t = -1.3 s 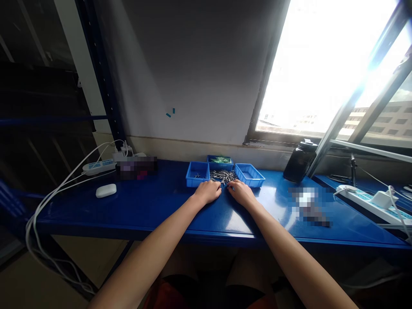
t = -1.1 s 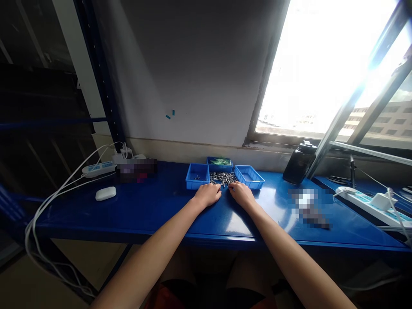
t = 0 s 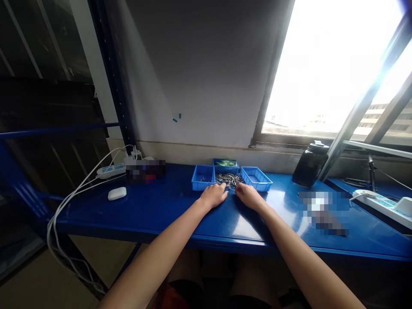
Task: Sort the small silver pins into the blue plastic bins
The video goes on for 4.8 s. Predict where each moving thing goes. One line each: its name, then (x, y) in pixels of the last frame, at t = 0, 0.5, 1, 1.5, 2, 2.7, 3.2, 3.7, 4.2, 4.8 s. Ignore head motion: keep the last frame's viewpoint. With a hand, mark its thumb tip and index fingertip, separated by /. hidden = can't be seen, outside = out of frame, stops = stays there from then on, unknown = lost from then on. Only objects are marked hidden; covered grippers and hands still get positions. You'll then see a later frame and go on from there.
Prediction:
left hand: (228, 193)/(225, 189) (227, 195)/(225, 195) (228, 194)/(227, 194) (230, 191)/(228, 192) (231, 194)/(233, 192) (230, 195)/(229, 192) (231, 195)/(227, 194) (231, 195)/(225, 196) stops

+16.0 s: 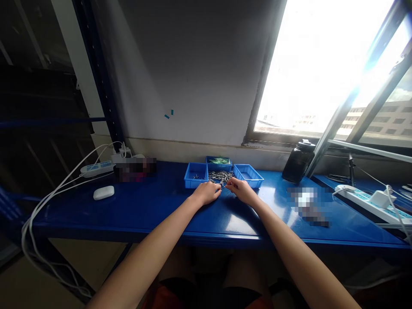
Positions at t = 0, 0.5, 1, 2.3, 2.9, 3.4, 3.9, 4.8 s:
left hand: (222, 191)/(219, 193) (223, 187)/(222, 187) (224, 188)/(226, 189) (223, 187)/(222, 187) (222, 189)/(221, 191) (221, 191)/(220, 192) (221, 191)/(220, 192) (226, 189)/(226, 188)

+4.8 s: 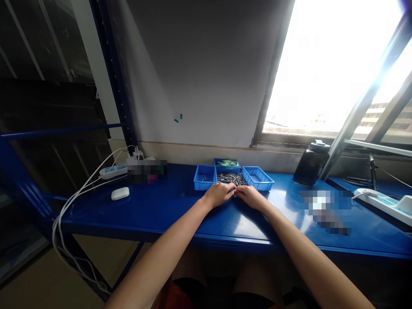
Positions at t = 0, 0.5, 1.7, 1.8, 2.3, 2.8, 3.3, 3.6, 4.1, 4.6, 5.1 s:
small silver pins: (236, 190) (252, 177) hidden hidden hidden hidden hidden hidden hidden hidden hidden
left hand: (236, 191)/(236, 190) (230, 193)/(229, 193) (229, 193)/(226, 194) (229, 193)/(226, 194) (229, 193)/(226, 194) (229, 194)/(227, 193) (231, 194)/(230, 188) (229, 193)/(227, 194) (231, 192)/(229, 190) (231, 190)/(227, 191) (234, 191)/(234, 190)
right hand: (236, 193)/(236, 197) (254, 178)/(254, 180) (235, 193)/(233, 191) (236, 192)/(234, 190) (236, 193)/(235, 192) (237, 192)/(237, 193) (239, 191)/(237, 190) (237, 191)/(235, 192) stops

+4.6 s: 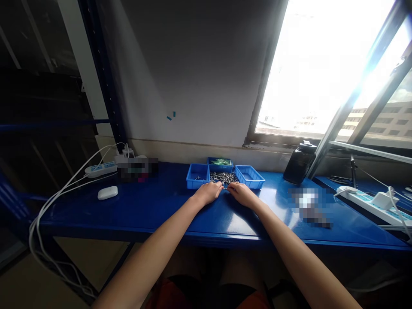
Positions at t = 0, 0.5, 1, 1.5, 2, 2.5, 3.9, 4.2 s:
left hand: (224, 189)/(220, 191) (226, 191)/(227, 190) (225, 191)/(224, 190) (224, 191)/(221, 190) (226, 192)/(222, 192) (224, 192)/(223, 190) (212, 182)/(213, 180) (214, 182)/(215, 182)
right hand: (229, 190)/(228, 192) (228, 190)/(227, 192) (230, 193)/(227, 193) (229, 191)/(228, 192) (229, 191)/(229, 192) (230, 192)/(230, 192) (242, 180)/(242, 180) (243, 181)/(242, 182)

